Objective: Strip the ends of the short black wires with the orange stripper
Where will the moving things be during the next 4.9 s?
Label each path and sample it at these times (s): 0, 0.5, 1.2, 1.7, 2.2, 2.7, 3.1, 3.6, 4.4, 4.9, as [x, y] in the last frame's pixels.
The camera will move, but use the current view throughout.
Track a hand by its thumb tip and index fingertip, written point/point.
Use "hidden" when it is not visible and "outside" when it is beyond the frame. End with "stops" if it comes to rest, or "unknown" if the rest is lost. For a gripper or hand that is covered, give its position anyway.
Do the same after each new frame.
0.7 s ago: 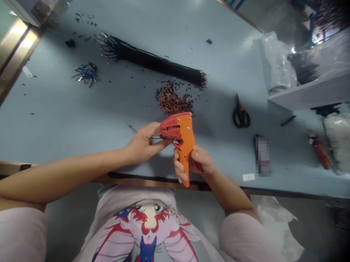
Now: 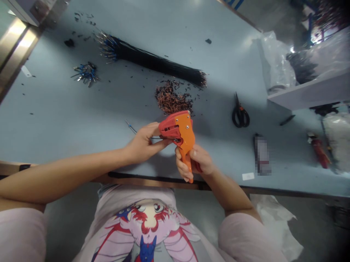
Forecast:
orange wire stripper: [184, 138] [193, 122] [197, 123] [186, 132] [190, 129] [185, 130] [184, 132] stops
short black wire with blue tip: [152, 138] [127, 109] [137, 110] [139, 110] [135, 113] [135, 114] [138, 118] [139, 120] [140, 121] [142, 122]
left hand: [173, 141]/[177, 138] [146, 108]/[149, 106] [153, 110]/[155, 111] [154, 113]/[156, 116] [154, 113]/[156, 115] [155, 116]/[156, 117] [157, 119]/[159, 121] [158, 120]/[160, 123] [159, 121]/[159, 125] [159, 123]/[160, 126]
right hand: [190, 151]/[179, 159] [207, 122]/[185, 128] [208, 125]/[182, 132] [194, 141]/[172, 142] [195, 143]/[176, 140] [191, 142]/[173, 143] [189, 145]/[172, 144] [186, 145]/[171, 148] [186, 145]/[174, 151] [185, 146]/[177, 152]

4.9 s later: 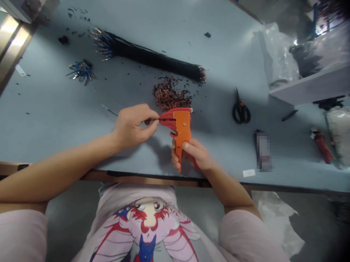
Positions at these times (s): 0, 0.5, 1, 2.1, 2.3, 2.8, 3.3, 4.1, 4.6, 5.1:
orange wire stripper: [182, 131] [183, 130] [185, 127] [183, 131] [183, 131] [182, 131] [184, 129] [175, 129] [161, 143] [162, 144]
short black wire with blue tip: [139, 119] [140, 120] [138, 115] [142, 118] [142, 119] [142, 120] [142, 118] [113, 93] [133, 110] [143, 116]
left hand: [157, 120]/[158, 123] [157, 120]/[158, 124] [153, 115]/[154, 117] [157, 117]/[160, 120] [158, 118]/[160, 121] [158, 119]/[159, 123] [157, 118]/[158, 120] [140, 96]/[141, 96] [156, 119]/[160, 120] [162, 126]/[166, 127]
right hand: [183, 143]/[176, 150] [186, 139]/[177, 147] [189, 139]/[174, 141] [187, 148]/[171, 147] [187, 147]/[171, 147] [182, 146]/[174, 150] [194, 141]/[173, 145] [179, 143]/[180, 127] [172, 133]/[174, 125] [176, 127]/[172, 130]

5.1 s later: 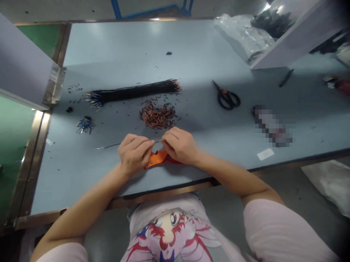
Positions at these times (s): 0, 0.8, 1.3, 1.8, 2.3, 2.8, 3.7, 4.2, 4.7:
orange wire stripper: [160, 158] [160, 158] [158, 158] [172, 128] [165, 140] [166, 144] [166, 143] [165, 143] [168, 136]
short black wire with blue tip: [134, 143] [127, 126] [119, 123] [120, 125] [139, 147] [144, 150] [144, 152] [145, 152] [143, 148]
left hand: [152, 144]/[155, 144] [131, 126]/[131, 125] [121, 122]/[122, 122] [123, 125]/[123, 125] [152, 143]/[154, 144] [158, 146]/[160, 145] [158, 148]/[162, 147] [158, 149]/[163, 148] [156, 144]/[159, 143]
right hand: [164, 140]/[163, 144] [175, 133]/[169, 133] [168, 164]/[166, 151] [174, 137]/[169, 130] [171, 147]/[163, 152] [173, 147]/[164, 158] [171, 148]/[170, 158] [171, 148]/[170, 159] [169, 134]/[169, 148]

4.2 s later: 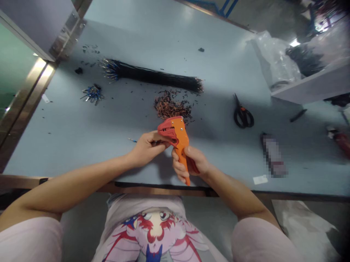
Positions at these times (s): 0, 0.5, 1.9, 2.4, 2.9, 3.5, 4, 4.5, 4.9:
orange wire stripper: [180, 140] [182, 134] [192, 125] [192, 125] [184, 130] [180, 135] stops
short black wire with blue tip: [153, 143] [150, 138] [147, 130] [148, 127] [152, 129] [148, 124] [147, 125] [146, 127] [146, 130]
left hand: [168, 144]/[173, 145] [165, 138]/[168, 138] [158, 131]/[160, 131] [159, 127]/[163, 126] [160, 129]/[162, 128] [154, 123]/[158, 122] [154, 123]/[157, 122] [155, 125]/[158, 123] [157, 127]/[158, 128]
right hand: [184, 147]/[179, 158] [182, 132]/[178, 147] [201, 123]/[184, 132] [200, 124]/[184, 132] [190, 137]/[173, 143] [184, 143]/[171, 147] [183, 144]/[172, 148] [181, 144]/[172, 149] [180, 145]/[176, 152]

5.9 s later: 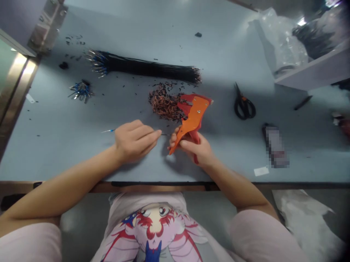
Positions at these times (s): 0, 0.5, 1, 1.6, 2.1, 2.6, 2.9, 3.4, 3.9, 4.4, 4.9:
orange wire stripper: [192, 122] [190, 126] [197, 116] [178, 133] [178, 134] [177, 134] [176, 135] [189, 130] [192, 130] [192, 132] [196, 120]
short black wire with blue tip: [137, 132] [144, 141] [145, 129] [139, 122] [141, 127] [140, 127] [141, 128] [138, 129] [146, 141] [148, 143] [148, 127]
left hand: [157, 137]/[161, 136] [165, 150]/[168, 151] [155, 128]/[158, 128] [149, 120]/[152, 120] [151, 123]/[154, 125] [151, 125]/[154, 128] [151, 125]/[153, 128] [151, 125]/[154, 126] [162, 147]/[166, 148] [166, 150]/[165, 151] [155, 127]/[156, 129]
right hand: [181, 143]/[178, 131] [173, 147]/[177, 140] [182, 136]/[184, 122] [180, 154]/[168, 148] [180, 155]/[168, 149] [177, 152]/[169, 151] [176, 151]/[171, 153] [206, 152]/[177, 140] [174, 148]/[179, 141] [175, 149]/[177, 146] [183, 135]/[185, 123]

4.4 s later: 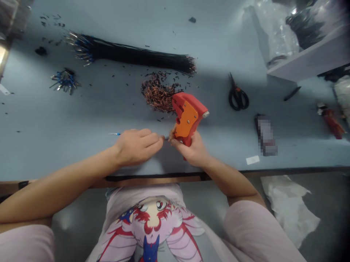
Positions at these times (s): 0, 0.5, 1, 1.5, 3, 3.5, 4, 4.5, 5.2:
orange wire stripper: [187, 122] [190, 111] [175, 120] [172, 121] [172, 131] [172, 131] [173, 130] [179, 121] [178, 119]
short black wire with blue tip: [142, 136] [141, 119] [137, 110] [136, 113] [146, 132] [147, 133] [147, 133] [153, 129] [153, 127]
left hand: [160, 142]/[160, 143] [148, 119]/[150, 121] [144, 111]/[146, 108] [147, 113]/[148, 112] [162, 134]/[167, 133] [162, 135]/[166, 135] [161, 135]/[166, 134] [157, 129]/[155, 134] [155, 129]/[153, 132]
right hand: [170, 141]/[172, 138] [178, 126]/[179, 114] [175, 134]/[169, 127] [174, 133]/[161, 129] [180, 141]/[166, 148] [177, 141]/[170, 148] [175, 140]/[169, 148] [176, 120]/[173, 130] [179, 114]/[175, 126]

